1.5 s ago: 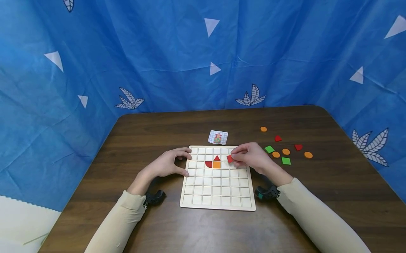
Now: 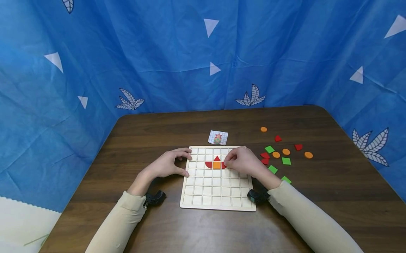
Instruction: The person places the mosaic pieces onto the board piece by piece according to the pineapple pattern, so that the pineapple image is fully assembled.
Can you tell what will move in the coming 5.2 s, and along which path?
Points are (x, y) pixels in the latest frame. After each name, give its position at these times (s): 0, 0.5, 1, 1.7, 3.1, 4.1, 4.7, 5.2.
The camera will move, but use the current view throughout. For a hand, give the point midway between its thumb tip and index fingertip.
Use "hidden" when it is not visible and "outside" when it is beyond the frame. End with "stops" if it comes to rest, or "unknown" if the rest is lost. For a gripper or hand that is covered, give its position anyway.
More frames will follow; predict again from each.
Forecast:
red quarter-circle tile: (299, 148) (299, 148) (299, 148) (299, 148) (299, 145) (288, 144) (287, 140) (275, 143)
right hand: (225, 165) (229, 163) (240, 160) (264, 159) (297, 146) (288, 147) (288, 142) (275, 141)

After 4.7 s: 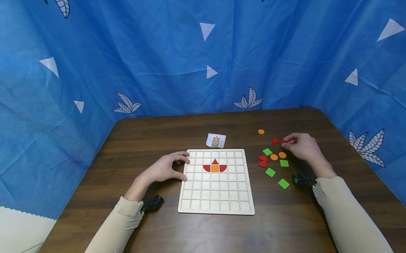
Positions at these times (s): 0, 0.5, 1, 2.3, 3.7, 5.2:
red quarter-circle tile: (285, 142) (272, 145) (259, 149) (223, 172) (207, 173) (206, 176)
right hand: (285, 144) (273, 144) (260, 148) (223, 171) (207, 174) (208, 174)

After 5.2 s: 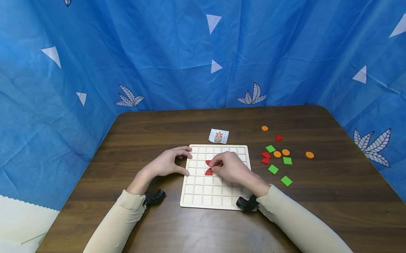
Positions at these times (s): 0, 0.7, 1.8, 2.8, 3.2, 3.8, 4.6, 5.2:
orange round tile: (310, 155) (310, 155) (310, 155) (310, 156) (303, 152) (279, 154) (254, 155) (228, 161)
right hand: (211, 170) (236, 161) (312, 150) (310, 157) (304, 152) (280, 154) (254, 156) (227, 161)

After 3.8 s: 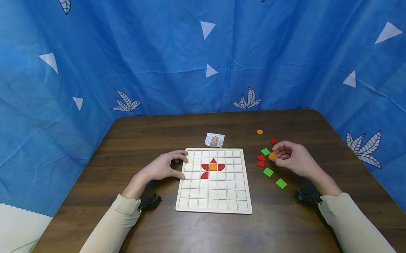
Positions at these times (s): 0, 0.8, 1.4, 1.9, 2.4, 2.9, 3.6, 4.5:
orange round tile: (273, 156) (248, 157) (223, 163) (214, 168) (213, 174) stops
right hand: (274, 157) (249, 158) (222, 164) (213, 171) (213, 175) (209, 178) (211, 180) (250, 159)

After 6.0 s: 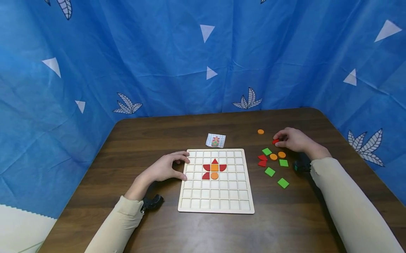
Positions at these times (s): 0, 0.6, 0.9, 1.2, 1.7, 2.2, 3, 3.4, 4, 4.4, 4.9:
red quarter-circle tile: (276, 141) (279, 143) (280, 142) (282, 142) (284, 142) (278, 139) (262, 150) (253, 153) (238, 160) (227, 168) (224, 173)
right hand: (276, 143) (279, 144) (278, 144) (281, 145) (282, 145) (278, 140) (265, 149) (253, 153) (238, 160) (227, 167) (225, 172)

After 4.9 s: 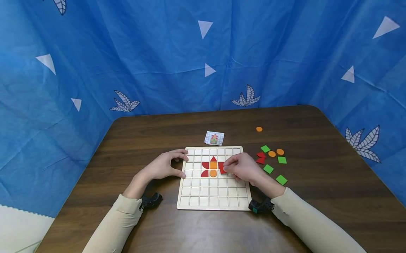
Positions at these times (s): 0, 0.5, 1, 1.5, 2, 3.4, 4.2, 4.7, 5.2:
orange round tile: (280, 152) (280, 152) (280, 152) (280, 152) (280, 152) (279, 152) (281, 150) (271, 145) (247, 153)
right hand: (224, 170) (224, 172) (223, 174) (225, 173) (241, 159) (280, 149) (280, 150) (271, 145) (247, 154)

